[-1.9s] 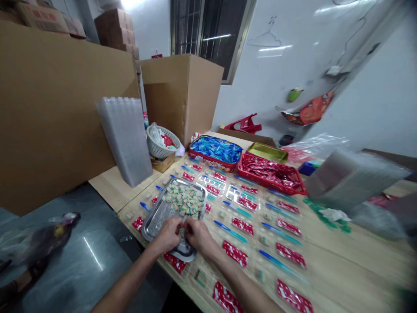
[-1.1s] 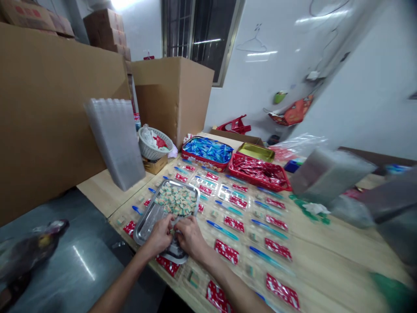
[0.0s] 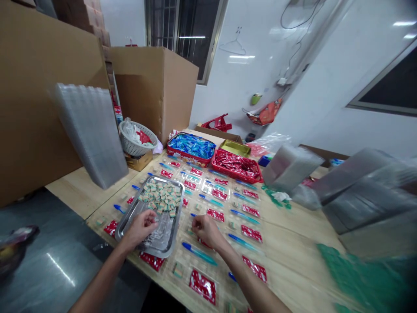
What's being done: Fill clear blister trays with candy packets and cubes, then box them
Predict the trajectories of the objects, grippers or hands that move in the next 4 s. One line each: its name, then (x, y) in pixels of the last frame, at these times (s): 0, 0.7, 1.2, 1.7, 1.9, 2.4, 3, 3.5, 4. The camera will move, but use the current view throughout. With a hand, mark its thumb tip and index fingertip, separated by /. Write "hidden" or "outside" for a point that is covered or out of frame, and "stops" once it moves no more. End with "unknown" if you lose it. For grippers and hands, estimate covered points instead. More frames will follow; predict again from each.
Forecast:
metal tray of cubes: (152, 213) (152, 213) (152, 213) (152, 213) (152, 213) (152, 213) (155, 217) (181, 198) (208, 178)
left hand: (158, 224)/(156, 219) (156, 224)/(154, 220) (162, 221)/(159, 224) (160, 221)/(158, 215) (159, 221)/(156, 217) (156, 221)/(156, 218) (126, 213)/(126, 215) unknown
right hand: (197, 230)/(193, 231) (192, 231)/(193, 235) (195, 218)/(191, 220) (172, 224)/(169, 224) (186, 214)/(186, 216) (190, 217)/(192, 221) (178, 239)/(180, 231) unknown

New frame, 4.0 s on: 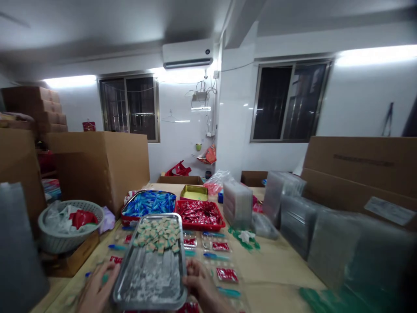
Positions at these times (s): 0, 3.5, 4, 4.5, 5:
metal tray of cubes: (154, 259) (190, 217) stops
right hand: (184, 280)/(186, 270) outside outside outside (284, 305)/(275, 294)

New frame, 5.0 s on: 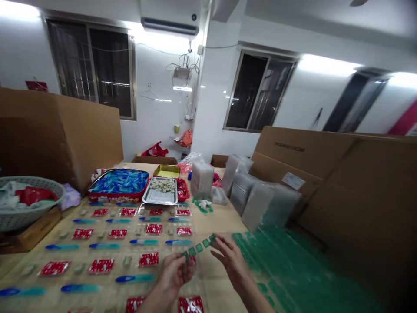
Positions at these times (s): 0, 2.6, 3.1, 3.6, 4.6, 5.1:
clear insert with green squares: (199, 250) (182, 210) stops
clear insert with green squares: hidden (308, 255) (297, 247) (194, 249) (181, 224) (181, 225)
left hand: (187, 256)/(185, 255) (194, 241)/(194, 234) (230, 260)/(227, 259) (193, 257)/(193, 256) (167, 222)/(168, 219) (182, 241)/(190, 237)
right hand: (217, 239)/(214, 235) (336, 270)/(321, 261) (330, 267)/(315, 266) (204, 291)/(202, 296) (194, 224)/(196, 225) (215, 232)/(215, 230)

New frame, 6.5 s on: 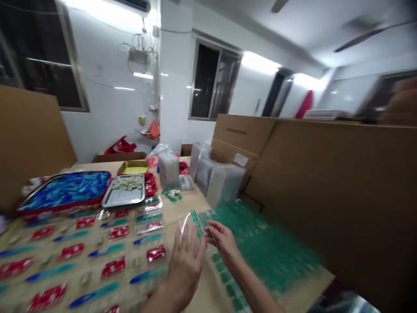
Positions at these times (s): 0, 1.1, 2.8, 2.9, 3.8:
clear insert with green squares: (194, 223) (148, 241) stops
clear insert with green squares: hidden hidden (294, 249) (299, 248) (142, 259)
left hand: (200, 260)/(202, 236) (131, 248)/(132, 231) unknown
right hand: (206, 227)/(207, 223) (163, 232)/(163, 234) (309, 263)/(320, 271) (313, 263)/(320, 268) (174, 265)/(176, 251)

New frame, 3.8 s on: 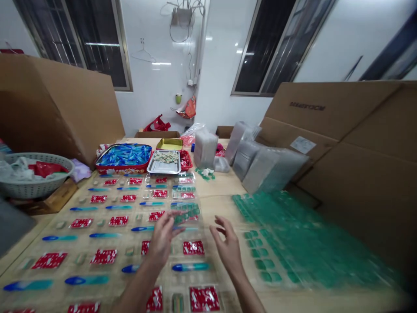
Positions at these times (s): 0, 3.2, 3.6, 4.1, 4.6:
clear insert with green squares: (186, 215) (186, 236) stops
clear insert with green squares: hidden (314, 242) (223, 222) (187, 236) (193, 273)
left hand: (176, 218)/(178, 213) (204, 247)/(202, 223) (246, 254)/(251, 241) (176, 235)/(173, 220) (171, 278)/(171, 268)
right hand: (210, 228)/(212, 219) (356, 264)/(376, 267) (253, 246)/(261, 242) (202, 250)/(202, 241) (216, 276)/(214, 272)

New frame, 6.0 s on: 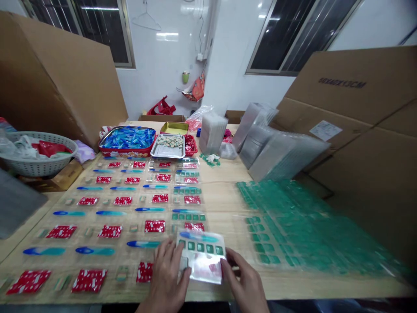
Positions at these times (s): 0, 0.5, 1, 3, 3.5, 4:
clear insert with green squares: (188, 163) (188, 163) (188, 163) (197, 160) (197, 178) (201, 168)
clear insert with green squares: (187, 175) (187, 175) (187, 175) (187, 175) (198, 182) (201, 171)
clear insert with green squares: (187, 191) (187, 191) (190, 194) (198, 203) stops
clear insert with green squares: (188, 217) (198, 223) (190, 191) (198, 201) stops
clear insert with green squares: (201, 248) (198, 219) (190, 188) (198, 198) stops
clear blister tray with red packet: (187, 165) (187, 165) (187, 165) (197, 161) (197, 180) (201, 170)
clear blister tray with red packet: (187, 178) (187, 178) (187, 178) (187, 178) (198, 184) (201, 172)
clear blister tray with red packet: (187, 196) (187, 196) (190, 198) (198, 208) stops
clear blister tray with red packet: (189, 223) (197, 229) (190, 195) (198, 205) stops
clear blister tray with red packet: (201, 256) (197, 225) (190, 192) (198, 203) stops
left hand: (183, 263)/(183, 242) (190, 237)/(185, 216) (186, 201)/(179, 188) (196, 163)/(192, 160) (193, 180)/(188, 175) (198, 166)/(196, 164)
right hand: (221, 258)/(219, 248) (214, 226)/(212, 219) (202, 193)/(202, 189) unknown

